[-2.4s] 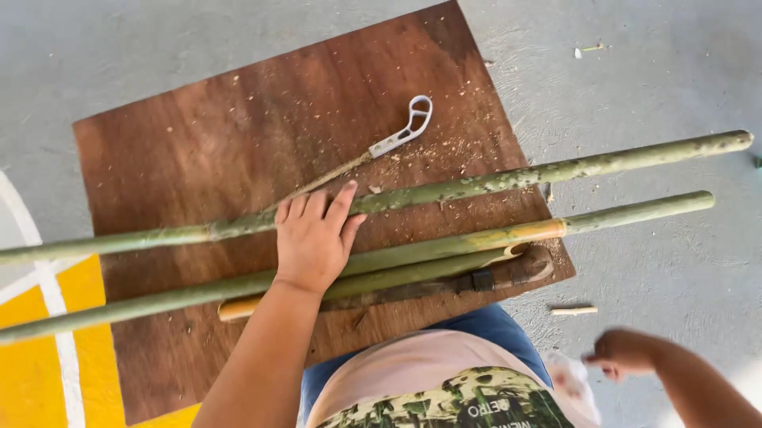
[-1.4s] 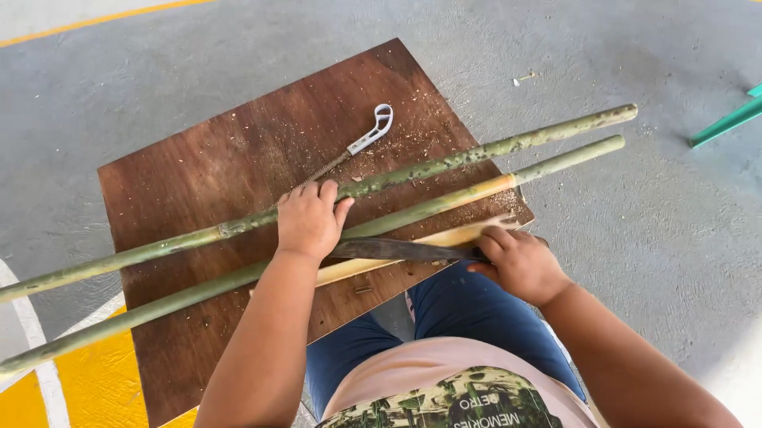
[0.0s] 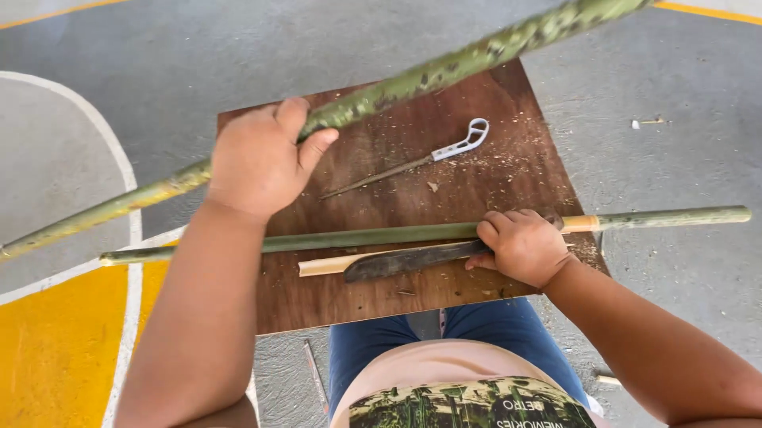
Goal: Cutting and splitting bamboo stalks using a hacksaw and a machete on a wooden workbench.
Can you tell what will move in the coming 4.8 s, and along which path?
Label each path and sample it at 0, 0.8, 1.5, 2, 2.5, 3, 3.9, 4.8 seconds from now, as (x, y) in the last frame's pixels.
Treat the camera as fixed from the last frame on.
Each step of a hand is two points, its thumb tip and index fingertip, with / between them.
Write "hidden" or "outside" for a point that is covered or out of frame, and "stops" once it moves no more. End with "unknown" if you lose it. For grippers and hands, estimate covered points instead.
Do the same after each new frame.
mottled green bamboo stalk: (298, 128) (320, 229) (369, 254) (390, 260) (442, 259) (452, 260) (457, 255) (450, 262)
green bamboo stalk with orange band: (423, 233) (376, 169) (363, 176) stops
short split bamboo piece: (411, 254) (386, 181) (377, 195) stops
machete with wooden handle: (452, 251) (412, 175) (637, 207) outside (594, 288) (637, 274) (579, 255) (624, 245)
left hand: (333, 137)/(300, 123) (366, 237)/(335, 212) (402, 267)/(380, 246) (410, 273)/(378, 258) (447, 273)/(413, 262) (453, 276)/(413, 265) (445, 277)/(405, 264) (397, 290)/(372, 274)
right hand: (470, 266)/(484, 231) (428, 184)/(441, 154) (639, 226)/(666, 237) (716, 341)/(739, 345) (627, 342)/(632, 332) (640, 311)/(647, 306) (607, 289)/(616, 284) (610, 270)/(617, 271)

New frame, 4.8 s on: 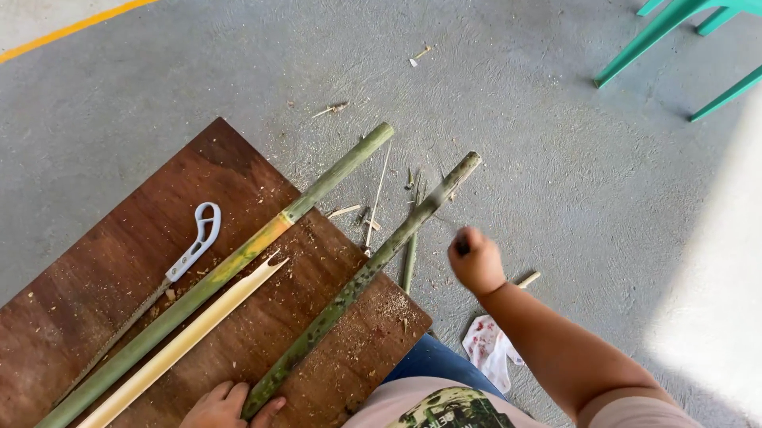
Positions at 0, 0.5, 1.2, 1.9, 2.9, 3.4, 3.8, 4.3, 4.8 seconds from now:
mottled green bamboo stalk: (321, 326) (318, 329) (317, 326) (316, 323) (307, 321) (302, 321) (310, 327) (314, 318) (314, 317)
machete with wooden handle: (450, 220) (414, 250) (414, 254) (405, 265) (450, 190) (445, 206) (411, 251) (423, 241) (454, 175)
left hand: (277, 402)/(248, 398) (275, 408)/(244, 403) (280, 399)/(248, 389) (278, 401)/(246, 402) (268, 403)/(241, 386) (274, 379)/(246, 369) (293, 373)/(250, 389) (299, 368)/(256, 382) (295, 363)/(257, 382)
right hand: (453, 247)/(458, 246) (452, 239)/(456, 240) (455, 255)/(457, 251) (448, 260)/(450, 254) (458, 237)/(463, 234) (468, 244)/(472, 229) (443, 274)/(452, 265) (458, 255)/(468, 252) (460, 222)/(469, 227)

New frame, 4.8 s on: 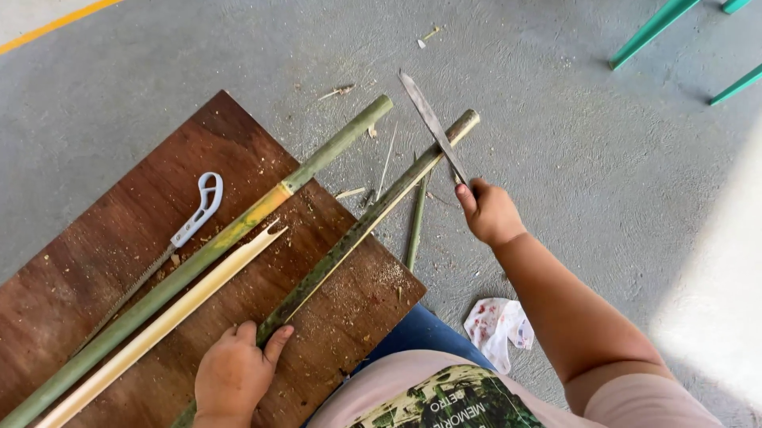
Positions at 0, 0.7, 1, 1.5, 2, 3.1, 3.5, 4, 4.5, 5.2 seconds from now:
machete with wooden handle: (446, 149) (452, 129) (449, 129) (421, 176) (410, 227) (420, 227) (401, 218) (464, 125) (433, 149) (469, 136)
left hand: (288, 330)/(252, 347) (287, 330)/(251, 347) (288, 332)/(253, 347) (288, 333)/(252, 348) (290, 330)/(258, 349) (294, 338)/(256, 354) (289, 337)/(255, 352) (286, 333)/(255, 347) (288, 331)/(256, 346) (297, 345)/(257, 354)
right hand: (451, 195)/(462, 202) (450, 178)/(463, 190) (448, 179)/(462, 190) (429, 210)/(447, 217) (430, 226)/(450, 228) (451, 234)/(459, 231) (439, 225)/(439, 221) (460, 191)/(462, 187) (450, 213)/(450, 209) (459, 194)/(463, 190)

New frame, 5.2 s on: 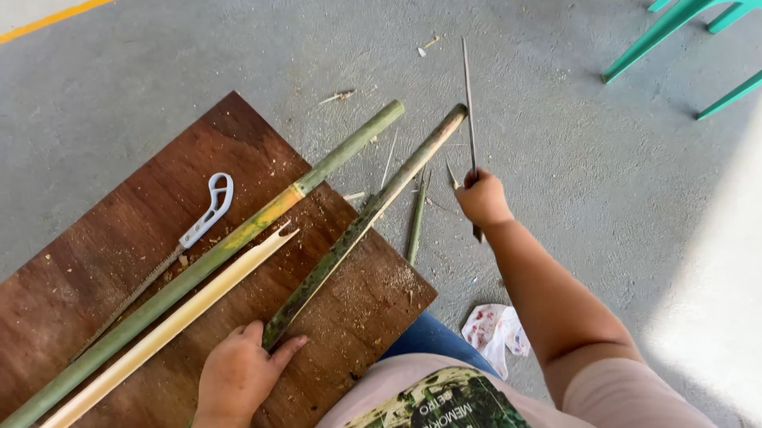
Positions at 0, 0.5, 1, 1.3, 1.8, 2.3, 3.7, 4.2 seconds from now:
mottled green bamboo stalk: (306, 291) (312, 299) (310, 300) (312, 299) (313, 300) (318, 307) (312, 314) (305, 322)
machete with wooden handle: (472, 137) (400, 232) (411, 230) (410, 200) (419, 203) (477, 162) (472, 168) (424, 221)
left hand: (302, 343)/(260, 352) (302, 344)/(262, 360) (300, 342)/(263, 356) (296, 340)/(263, 355) (300, 344)/(267, 341) stops
right hand: (461, 194)/(465, 191) (443, 243)/(447, 240) (450, 232)/(453, 229) (454, 217)/(453, 216) (460, 220)/(463, 217) (482, 212)/(487, 208) (472, 213)/(479, 207) (450, 243)/(457, 239)

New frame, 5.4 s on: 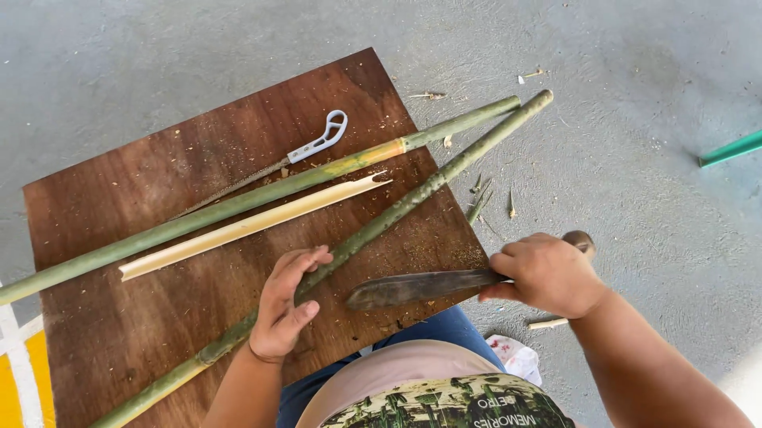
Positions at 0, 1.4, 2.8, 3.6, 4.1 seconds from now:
mottled green bamboo stalk: (307, 283) (294, 290) (283, 256) (343, 242) (375, 225)
green bamboo stalk with orange band: (250, 201) (250, 201) (250, 201) (278, 202) (384, 199)
machete with wooden handle: (470, 279) (392, 284) stops
left hand: (315, 303)/(315, 249) (318, 318)/(286, 283) (319, 258)/(285, 247) (301, 249)/(255, 206) (282, 251)/(242, 226)
right hand: (482, 301)/(502, 275) (407, 229)/(411, 198) (540, 137)/(553, 94) (392, 171)/(401, 151) (565, 165)/(570, 144)

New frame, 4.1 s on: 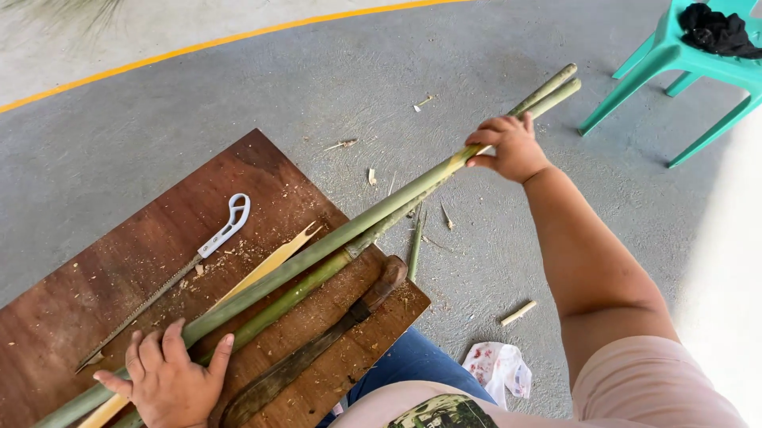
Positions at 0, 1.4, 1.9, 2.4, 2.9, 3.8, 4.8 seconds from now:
mottled green bamboo stalk: (316, 279) (302, 320) (300, 323) (297, 320) (300, 323) (306, 310) (331, 292)
green bamboo stalk with orange band: (327, 244) (305, 270) (313, 277) (318, 258) (311, 265) (285, 286) (303, 295)
short split bamboo piece: (238, 289) (238, 289) (206, 333) (195, 310) (205, 301) (143, 290) (143, 290)
left hand: (226, 340)/(177, 330) (200, 362)/(165, 333) (228, 348)/(216, 326) (222, 301)/(216, 296) (230, 283)/(234, 262) (298, 295)/(269, 255) (289, 342)/(266, 301)
right hand: (466, 170)/(465, 149) (467, 153)/(513, 134) (466, 154)/(507, 135) (466, 154)/(508, 137) (465, 160)/(501, 144) (434, 174)/(480, 158) (546, 95)/(522, 97)

